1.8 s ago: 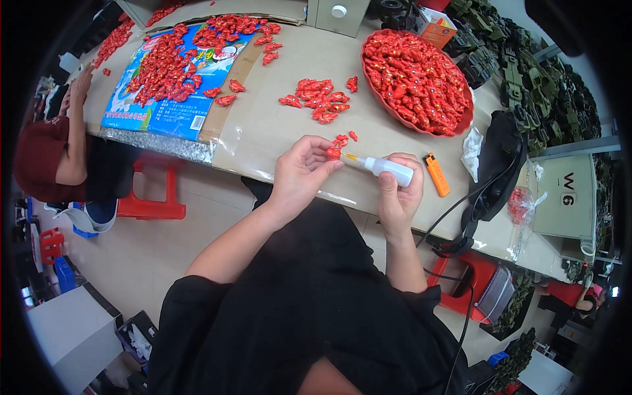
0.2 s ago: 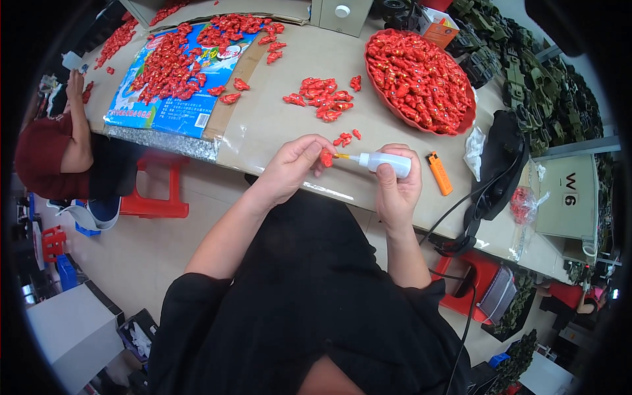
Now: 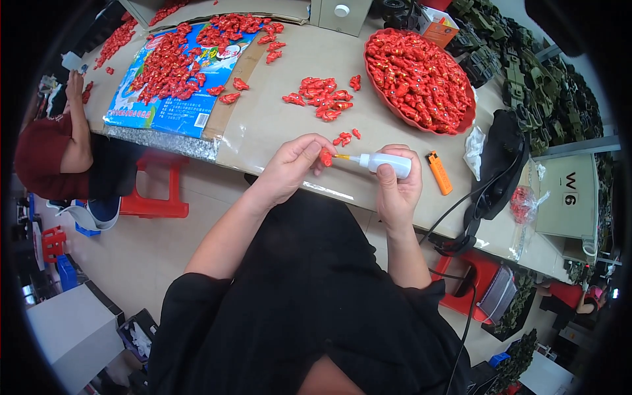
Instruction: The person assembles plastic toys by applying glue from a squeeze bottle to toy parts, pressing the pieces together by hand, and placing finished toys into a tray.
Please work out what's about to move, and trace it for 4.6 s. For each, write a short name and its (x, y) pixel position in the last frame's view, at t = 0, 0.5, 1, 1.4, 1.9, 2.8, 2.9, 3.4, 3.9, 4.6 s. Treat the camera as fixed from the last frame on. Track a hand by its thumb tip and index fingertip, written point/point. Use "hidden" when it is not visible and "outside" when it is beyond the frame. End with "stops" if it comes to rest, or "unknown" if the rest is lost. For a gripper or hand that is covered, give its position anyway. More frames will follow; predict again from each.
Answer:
white glue squeeze bottle: (386, 165) (385, 168) (383, 171) (419, 161) (408, 163) stops
red plastic toy body: (326, 158) (326, 158) (327, 159) (326, 152) (325, 150) (341, 168) (345, 173) (347, 179) stops
small red plastic toy part: (357, 133) (357, 133) (357, 133) (357, 133) (357, 133) (370, 169) (369, 171) (359, 180) (355, 183) (353, 181)
left hand: (321, 144)/(336, 154) (321, 144)/(336, 155) (322, 145)/(337, 156) (319, 141)/(333, 146) (313, 141)/(327, 142) (330, 158)/(341, 159) (334, 163)/(346, 164) (338, 168)/(346, 172) unknown
right hand: (382, 167)/(388, 156) (381, 169)/(387, 158) (371, 175)/(385, 162) (408, 162)/(425, 152) (387, 178)/(404, 166) (381, 171)/(374, 171) (380, 174)/(373, 173) (365, 185)/(365, 183) (360, 188)/(361, 186) (359, 184)/(360, 182)

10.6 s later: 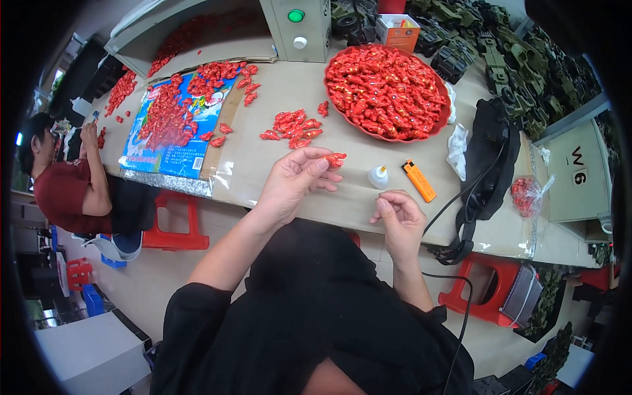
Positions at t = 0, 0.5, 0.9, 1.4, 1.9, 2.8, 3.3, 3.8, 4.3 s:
white glue squeeze bottle: (378, 177) (378, 177) (378, 177) (378, 177) (378, 177) (383, 176) (370, 177) (360, 176) (347, 186)
red plastic toy body: (333, 160) (336, 168) (331, 177) (337, 165) (398, 89) hidden hidden hidden hidden
small red plastic toy part: (342, 157) (347, 166) (343, 176) (348, 161) hidden hidden hidden hidden hidden
red plastic toy body: (271, 135) (271, 135) (271, 135) (271, 135) (271, 135) (262, 145) (301, 171) (302, 175) (303, 177)
left hand: (324, 163)/(333, 155) (329, 169)/(338, 162) (328, 185)/(333, 170) (336, 176)/(341, 162) (396, 97)/(401, 88) (269, 148)/(266, 138) (307, 180)/(308, 165) (310, 185)/(307, 171) (309, 186)/(306, 172)
right hand: (381, 204)/(380, 198) (378, 205)/(376, 199) (377, 204)/(376, 200) (377, 205)/(376, 201) (378, 209)/(376, 204) (383, 187)/(395, 170) (376, 184)/(382, 166) (368, 176)/(374, 165) (347, 192)/(359, 176)

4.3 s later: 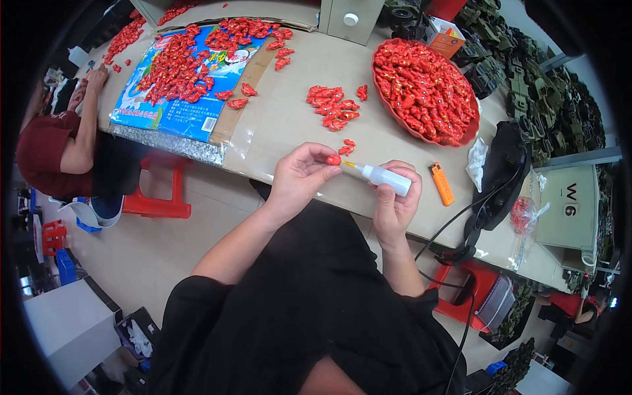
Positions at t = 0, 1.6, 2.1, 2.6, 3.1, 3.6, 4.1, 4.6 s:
right hand: (384, 185)/(395, 171) (381, 184)/(392, 171) (378, 186)/(391, 172) (382, 183)/(392, 171) (402, 172)/(400, 160) (392, 178)/(393, 167) stops

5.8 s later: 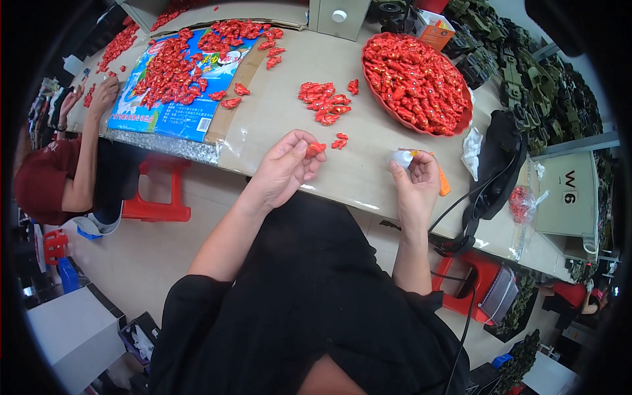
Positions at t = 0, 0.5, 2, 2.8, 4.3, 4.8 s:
red plastic toy body: (315, 149) (311, 158) (335, 176) (333, 179) (336, 172) (352, 168)
small red plastic toy part: (342, 144) (342, 143) (350, 176) (341, 181) (342, 177) (355, 177)
left hand: (305, 142)/(315, 144) (301, 152)/(311, 152) (331, 175)/(339, 171) (332, 182)/(339, 174) (337, 176)/(349, 170) (355, 175)/(361, 170)
right hand: (393, 163)/(411, 155) (348, 151)/(353, 146) (357, 182)/(359, 178) (347, 186)/(348, 184) (350, 178)/(349, 176) (371, 173)/(365, 170)

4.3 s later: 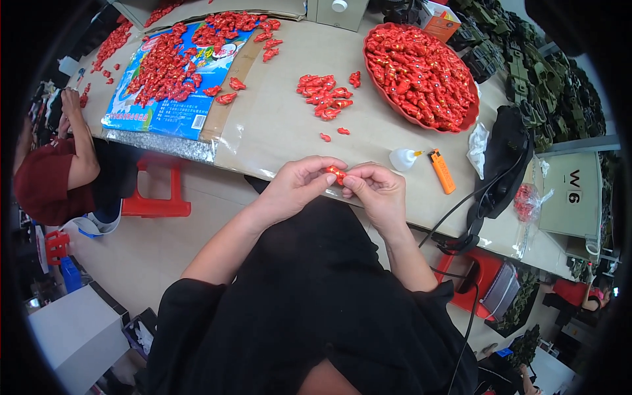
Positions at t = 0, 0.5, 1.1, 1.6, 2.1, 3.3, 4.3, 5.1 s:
red plastic toy body: (334, 173) (351, 167) hidden hidden hidden (331, 173) stops
small red plastic toy part: (341, 179) (359, 172) hidden hidden hidden (337, 176) stops
left hand: (335, 177)/(347, 171) (354, 175)/(361, 169) (362, 156)/(369, 157) (361, 152)/(366, 153) (364, 155)/(368, 155) (329, 182)/(336, 169) (327, 183)/(337, 172) (326, 179)/(337, 165)
right hand: (349, 179)/(348, 176) (371, 171)/(365, 168) (370, 155)/(368, 150) (364, 157)/(363, 158) (369, 159)/(369, 159) (347, 179)/(344, 177) (344, 183)/(342, 182) (345, 186)/(344, 179)

